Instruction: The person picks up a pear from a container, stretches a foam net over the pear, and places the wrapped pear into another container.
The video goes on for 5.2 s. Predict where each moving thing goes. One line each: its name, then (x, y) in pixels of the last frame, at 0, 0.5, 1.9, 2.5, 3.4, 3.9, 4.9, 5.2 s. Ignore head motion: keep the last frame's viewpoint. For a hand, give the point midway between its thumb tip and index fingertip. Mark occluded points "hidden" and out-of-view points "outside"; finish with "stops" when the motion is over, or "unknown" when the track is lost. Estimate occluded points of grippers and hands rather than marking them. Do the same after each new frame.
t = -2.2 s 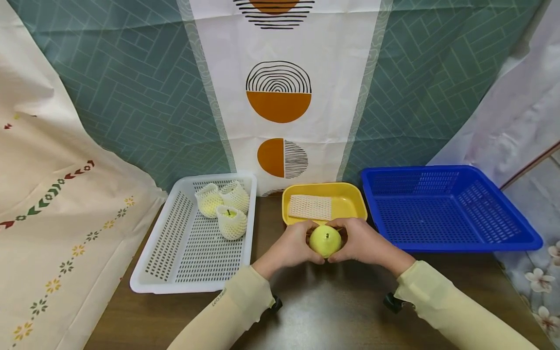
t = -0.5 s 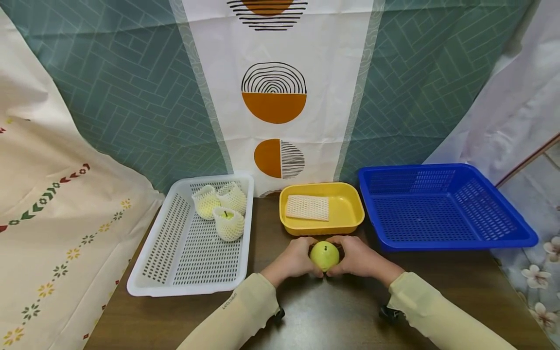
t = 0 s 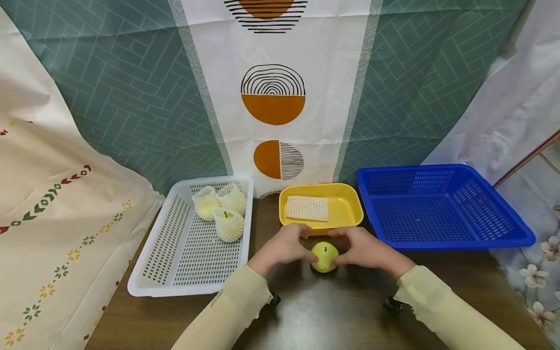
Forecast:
white foam net sleeve: (307, 208) (307, 208) (307, 208) (305, 209) (305, 209) (306, 209) (311, 197) (311, 192)
left hand: (314, 244) (300, 203) (291, 222) (290, 222) (290, 222) (290, 222) (290, 218) (298, 211)
right hand: (326, 249) (328, 212) (315, 207) (311, 210) (315, 219) (317, 221) (321, 211) (321, 208)

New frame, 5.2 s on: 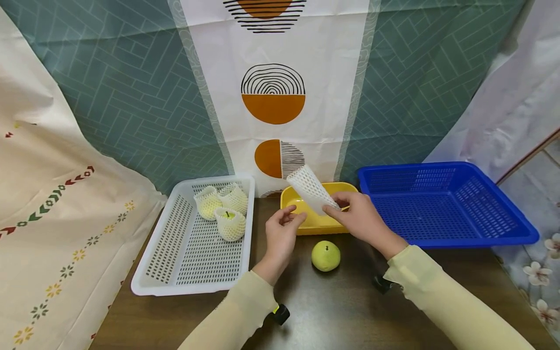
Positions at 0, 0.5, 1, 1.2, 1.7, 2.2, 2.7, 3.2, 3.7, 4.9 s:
white foam net sleeve: (312, 191) (299, 193) (303, 209) (306, 217) (309, 226) (323, 229) (319, 221) (325, 235) (330, 243) (329, 241)
left hand: (299, 210) (303, 208) (299, 211) (301, 213) (300, 207) (308, 213) (308, 222) (316, 237) (316, 245) (314, 246)
right hand: (322, 207) (317, 208) (318, 208) (314, 216) (313, 214) (318, 212) (327, 208) (332, 233) (336, 245) (326, 254)

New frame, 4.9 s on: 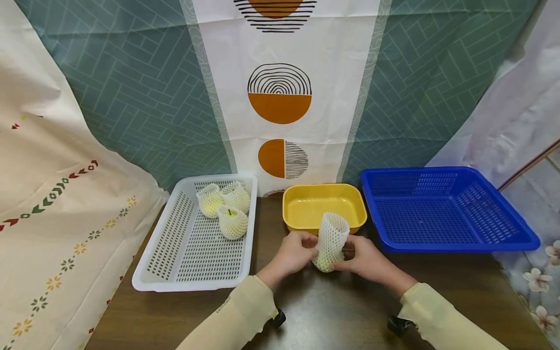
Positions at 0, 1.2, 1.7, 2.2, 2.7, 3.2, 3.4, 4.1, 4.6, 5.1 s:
yellow-green pear: (326, 257) (320, 257) (320, 257) (320, 257) (320, 257) (321, 257) (320, 256) (320, 243) (322, 215) (318, 215)
white foam net sleeve: (331, 242) (321, 243) (321, 243) (321, 245) (322, 245) (323, 244) (321, 247) (319, 233) (323, 203) (317, 204)
left hand: (316, 247) (306, 248) (307, 249) (304, 251) (298, 250) (315, 252) (314, 261) (316, 249) (306, 213) (300, 212)
right hand: (327, 254) (322, 260) (330, 252) (333, 253) (334, 256) (320, 257) (319, 259) (320, 244) (323, 215) (320, 214)

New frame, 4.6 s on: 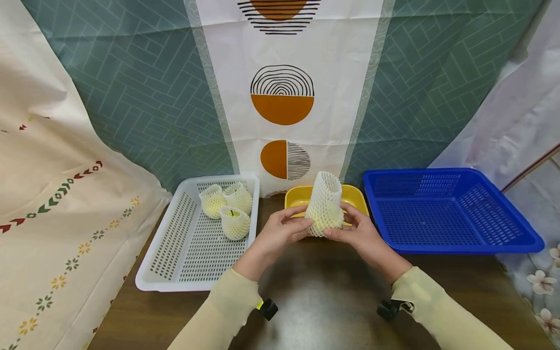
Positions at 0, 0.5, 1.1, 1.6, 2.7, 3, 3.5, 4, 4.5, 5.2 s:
yellow-green pear: (325, 216) (320, 216) (319, 216) (319, 215) (310, 214) (310, 208) (312, 207) (312, 208) (311, 212) (296, 210)
white foam net sleeve: (326, 204) (319, 205) (317, 206) (317, 208) (305, 208) (309, 203) (312, 202) (312, 202) (310, 206) (293, 203)
right hand: (326, 216) (322, 215) (321, 215) (322, 217) (323, 212) (324, 205) (322, 208) (319, 209) (314, 213) (299, 213)

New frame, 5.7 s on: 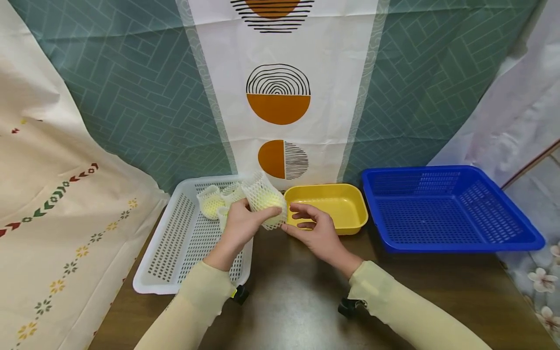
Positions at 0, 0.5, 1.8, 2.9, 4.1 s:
yellow-green pear: (269, 204) (242, 200) (195, 202) (202, 218) (207, 230)
white foam net sleeve: (264, 199) (234, 194) (185, 197) (197, 210) (205, 225)
left hand: (270, 206) (241, 199) (191, 198) (197, 214) (208, 226)
right hand: (284, 216) (263, 234) (243, 251) stops

